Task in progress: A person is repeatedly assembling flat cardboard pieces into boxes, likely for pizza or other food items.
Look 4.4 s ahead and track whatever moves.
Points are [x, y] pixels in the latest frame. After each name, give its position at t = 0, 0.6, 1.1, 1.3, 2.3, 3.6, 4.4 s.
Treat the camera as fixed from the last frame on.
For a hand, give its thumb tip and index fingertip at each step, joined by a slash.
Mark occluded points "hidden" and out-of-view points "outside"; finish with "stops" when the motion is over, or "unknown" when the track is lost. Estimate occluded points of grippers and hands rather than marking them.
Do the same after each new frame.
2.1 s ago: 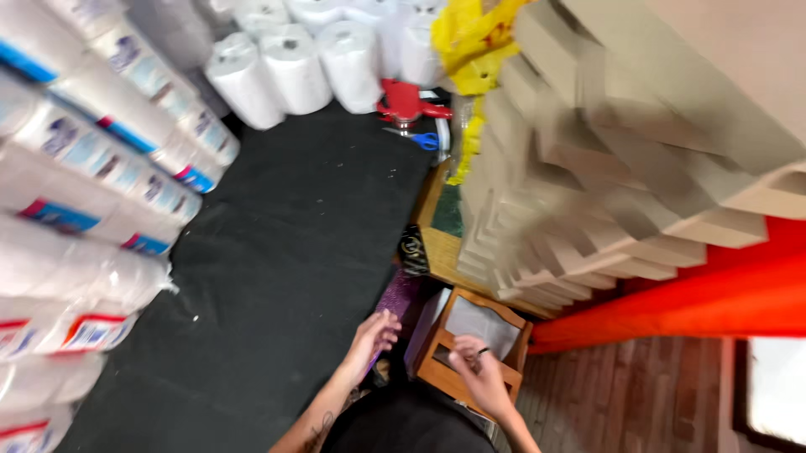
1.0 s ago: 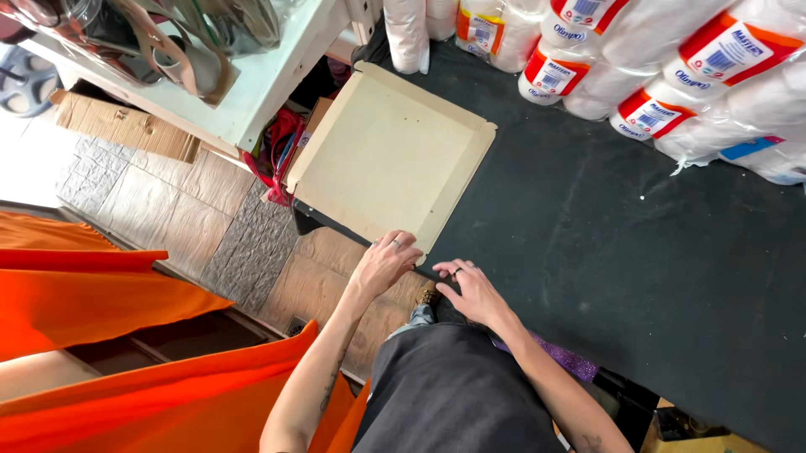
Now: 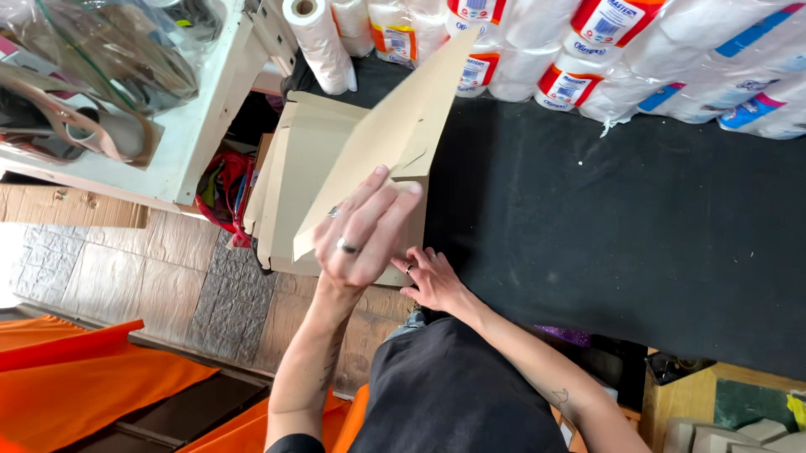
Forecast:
tan cardboard box piece with round hole: [390, 138] [498, 174] [529, 222] [525, 219] [524, 210] [527, 192] [510, 186]
left hand: [396, 205]/[423, 196] [358, 218]/[363, 212] [412, 273]/[417, 265] [404, 268]/[409, 260] [569, 295]/[560, 294] [473, 263]/[474, 249] [532, 270]/[525, 271]
right hand: [400, 293]/[401, 268] [536, 256]/[546, 248] [597, 254]/[610, 244] [593, 249]/[605, 239] [592, 304]/[594, 301] [505, 302]/[506, 271] [555, 294]/[556, 291]

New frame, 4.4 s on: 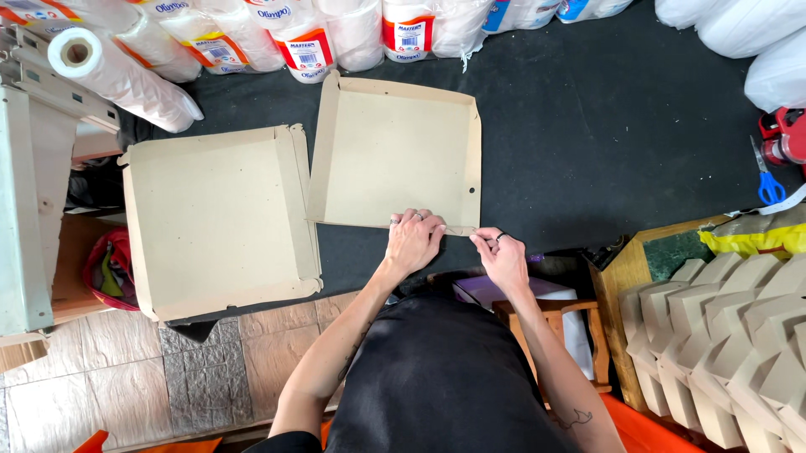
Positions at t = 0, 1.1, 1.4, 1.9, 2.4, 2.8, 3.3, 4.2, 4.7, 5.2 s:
tan cardboard box piece with round hole: [397, 154] [396, 156] [414, 157] [412, 162] [397, 164] stops
left hand: [444, 227]/[440, 230] [432, 235]/[436, 225] [339, 235]/[364, 221] [409, 248]/[396, 241] [440, 238]/[438, 240] [438, 238]/[442, 241] [408, 236]/[419, 228] [422, 252]/[416, 244] [436, 230]/[432, 235] [442, 236]/[441, 236]
right hand: [474, 240]/[474, 236] [471, 229]/[472, 226] [501, 205]/[501, 195] [409, 281]/[415, 259] [470, 247]/[472, 244] [467, 246]/[468, 243] [464, 240]/[466, 239] [431, 263]/[438, 254] [460, 239]/[463, 237] [462, 230]/[471, 221]

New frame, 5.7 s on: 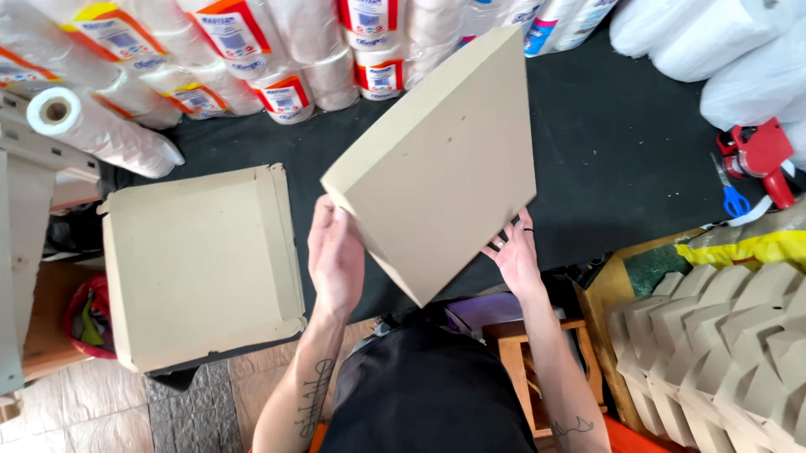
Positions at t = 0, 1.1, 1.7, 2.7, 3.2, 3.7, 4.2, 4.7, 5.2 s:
tan cardboard box piece with round hole: [441, 164] [599, 155] [608, 154] stops
tan cardboard box piece with dark spots: [204, 267] [204, 267] [204, 267] [222, 256] [246, 227] [344, 205] [374, 209] [372, 201] [367, 202]
left hand: [345, 216]/[362, 205] [545, 110]/[524, 111] [456, 235]/[458, 228] [275, 344]/[270, 336] [198, 327]/[193, 313] [223, 294]/[207, 289] [423, 288]/[417, 267] [438, 261]/[438, 265] [435, 260]/[435, 260]
right hand: [522, 221]/[515, 208] [689, 176]/[693, 189] [547, 232]/[560, 219] [346, 336]/[345, 329] [331, 317]/[323, 288] [401, 263]/[414, 238] [457, 255]/[458, 236] [463, 264]/[462, 260] [446, 266]/[448, 263]

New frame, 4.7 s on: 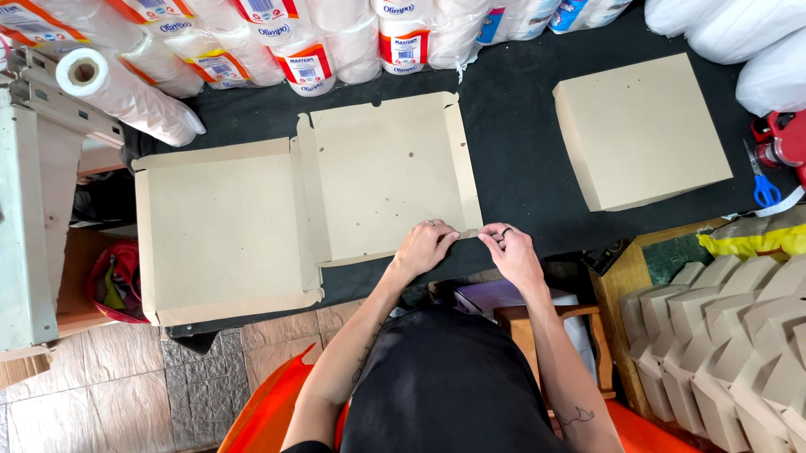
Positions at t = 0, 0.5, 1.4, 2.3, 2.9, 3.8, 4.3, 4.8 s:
tan cardboard box piece with dark spots: [390, 176] [385, 177] [402, 176] [411, 167] [408, 166] [405, 177] [409, 168] [410, 168]
left hand: [458, 234]/[458, 239] [455, 233]/[455, 234] [380, 261]/[374, 257] [460, 245]/[456, 246] [435, 242]/[443, 234] [411, 269]/[398, 264] [460, 247]/[453, 251] [449, 235]/[450, 239]
right hand: [484, 237]/[482, 233] [467, 238]/[469, 236] [453, 254]/[455, 235] [478, 251]/[482, 249] [475, 249]/[478, 247] [431, 276]/[435, 247] [466, 262]/[468, 258] [451, 258]/[453, 243]

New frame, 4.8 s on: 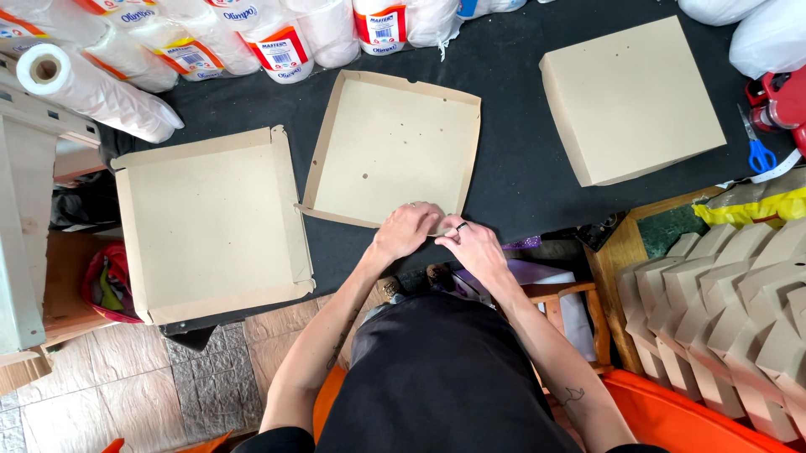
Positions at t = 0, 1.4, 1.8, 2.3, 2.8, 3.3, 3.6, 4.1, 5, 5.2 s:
tan cardboard box piece with dark spots: [394, 151] [403, 163] [404, 156] [401, 149] [398, 149] [399, 153] [452, 129] [463, 134] [615, 100] [613, 105]
left hand: [437, 218]/[438, 222] [379, 284]/[385, 247] [421, 249]/[413, 246] [445, 230]/[439, 237] [444, 226]/[440, 232] [455, 236]/[454, 233] [491, 211]/[499, 203] [389, 178]/[384, 163] [582, 106]/[563, 99] [578, 112]/[557, 109]
right hand: [440, 241]/[441, 226] [450, 224]/[458, 202] [428, 268]/[431, 256] [452, 245]/[458, 242] [451, 240]/[455, 237] [471, 240]/[479, 224] [496, 208]/[496, 205] [552, 195]/[558, 172] [723, 107]/[725, 103] [717, 112]/[724, 109]

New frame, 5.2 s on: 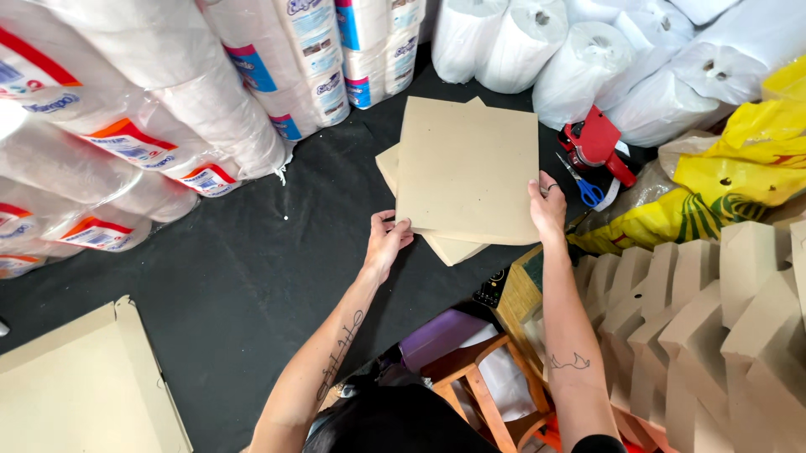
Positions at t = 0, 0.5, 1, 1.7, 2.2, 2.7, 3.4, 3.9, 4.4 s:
tan cardboard box piece with side notches: [88, 390] [88, 390] [88, 390] [73, 424] [18, 408] [212, 303] [268, 292] [262, 287] [260, 288]
left hand: [406, 217]/[394, 212] [310, 358]/[310, 357] outside outside outside outside [326, 377]/[315, 365] [321, 348]/[323, 349] [312, 354]/[313, 352]
right hand: [530, 180]/[538, 172] [366, 297]/[370, 287] outside outside outside [256, 377]/[267, 352] [354, 345]/[340, 338] [335, 355]/[332, 349] [333, 354]/[333, 347]

